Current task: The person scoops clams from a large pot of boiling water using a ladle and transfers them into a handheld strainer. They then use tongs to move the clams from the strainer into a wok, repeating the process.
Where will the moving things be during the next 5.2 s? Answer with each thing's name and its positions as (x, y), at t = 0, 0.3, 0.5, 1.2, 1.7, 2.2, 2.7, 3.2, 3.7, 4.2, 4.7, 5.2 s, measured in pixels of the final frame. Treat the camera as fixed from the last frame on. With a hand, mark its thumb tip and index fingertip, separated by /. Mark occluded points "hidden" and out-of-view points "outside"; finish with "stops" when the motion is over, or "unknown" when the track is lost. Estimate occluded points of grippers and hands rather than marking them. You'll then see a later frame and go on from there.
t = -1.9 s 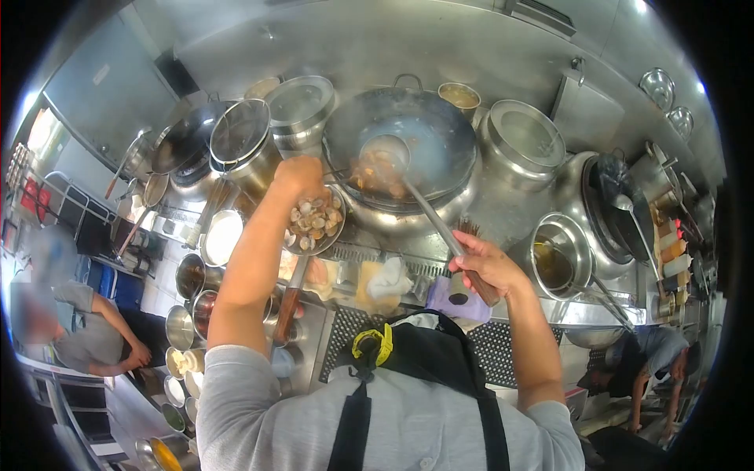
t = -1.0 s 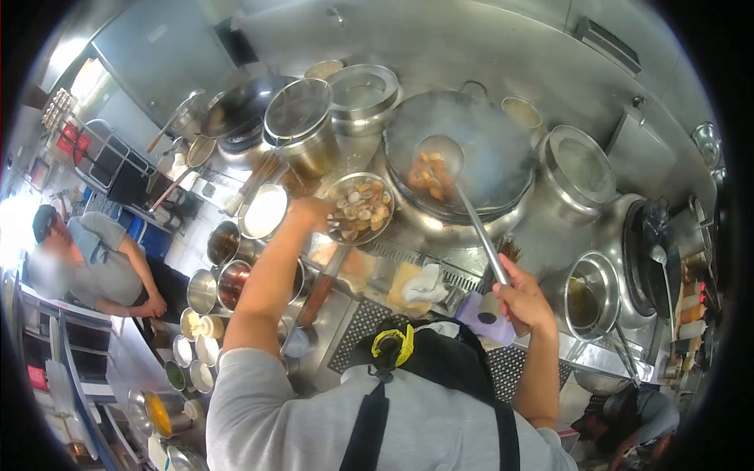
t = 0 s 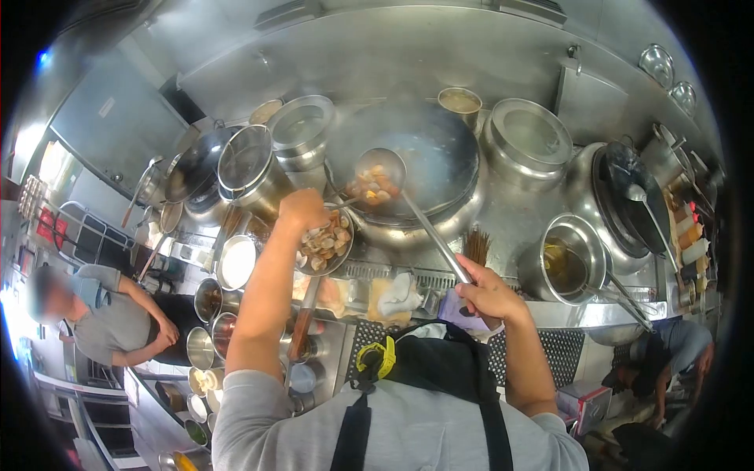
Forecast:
metal tongs: (343, 204) (340, 195) (336, 190) (281, 242) (311, 215) (348, 184) (299, 233) (359, 187) (318, 187) (287, 231) (364, 185) (350, 194)
left hand: (325, 215)/(310, 213) (322, 203)/(313, 202) (315, 199)/(310, 197) (263, 252)/(261, 251) (316, 210)/(301, 208) (316, 200)/(314, 196) (281, 240)/(275, 238) (341, 197)/(333, 193) (294, 208)/(289, 205) (275, 237)/(268, 234) (339, 195)/(336, 192) (326, 209)/(323, 201)

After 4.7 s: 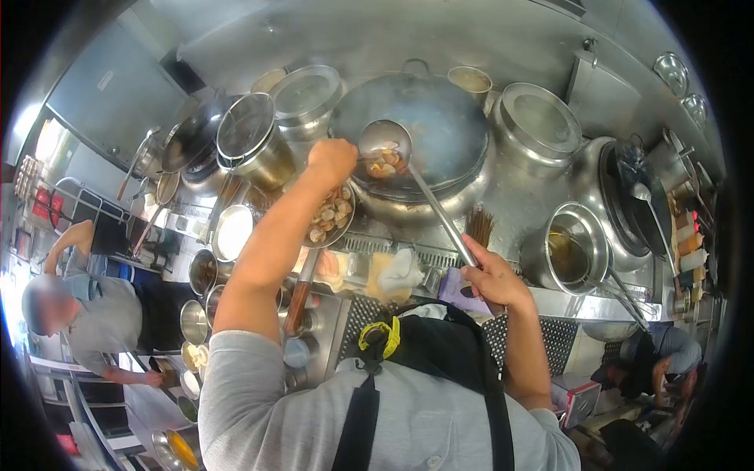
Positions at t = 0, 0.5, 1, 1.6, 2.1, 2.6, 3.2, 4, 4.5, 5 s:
metal tongs: (370, 155) (355, 164) (358, 169) (370, 178) (303, 200) (296, 204) (371, 165) (296, 192) (359, 156) (355, 149)
left hand: (344, 165)/(341, 161) (330, 179)/(327, 171) (331, 175)/(328, 172) (341, 186)/(340, 183) (284, 202)/(281, 201) (282, 207)/(276, 204) (345, 174)/(344, 173) (276, 199)/(273, 199) (333, 176)/(330, 172) (334, 161)/(327, 159)

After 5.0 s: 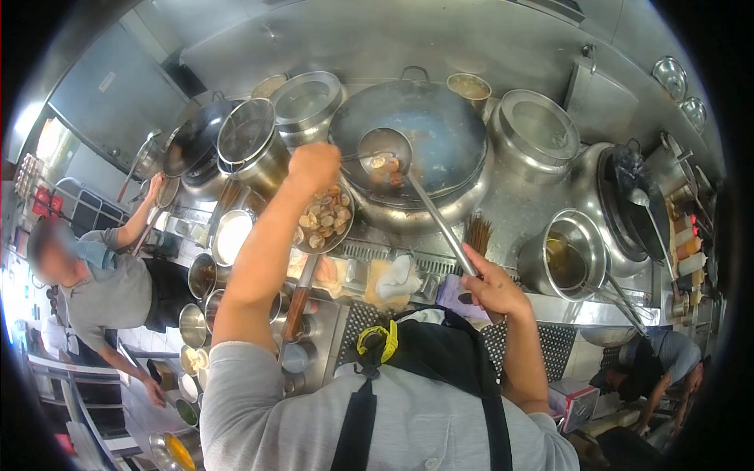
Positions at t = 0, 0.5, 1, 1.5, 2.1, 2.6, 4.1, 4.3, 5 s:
metal tongs: (355, 157) (299, 197) (369, 169) (317, 168) (295, 199) (350, 181) (358, 175) (348, 176) (314, 182)
left hand: (334, 168)/(327, 166) (283, 203)/(276, 202) (351, 184)/(344, 180) (294, 186)/(286, 185) (285, 202)/(276, 202) (335, 189)/(327, 187) (337, 192)/(333, 184) (343, 177)/(344, 173) (284, 196)/(284, 188)

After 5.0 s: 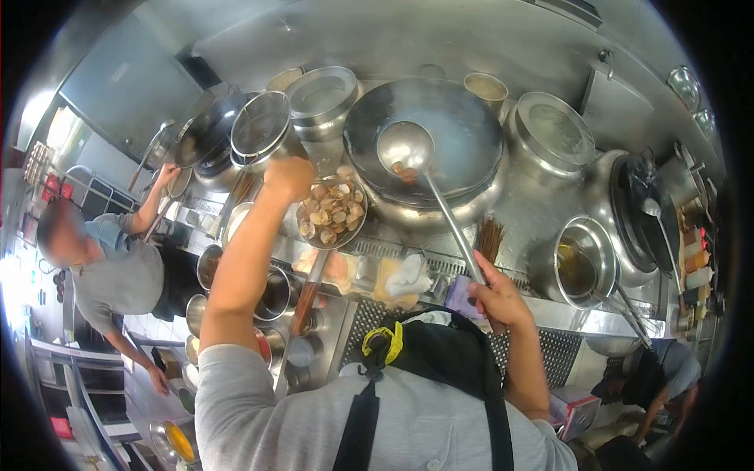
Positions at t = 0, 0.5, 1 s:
metal tongs: (328, 178) (329, 176) (391, 173)
left hand: (297, 190)/(297, 182) (308, 189)/(305, 181) (369, 189)/(366, 181)

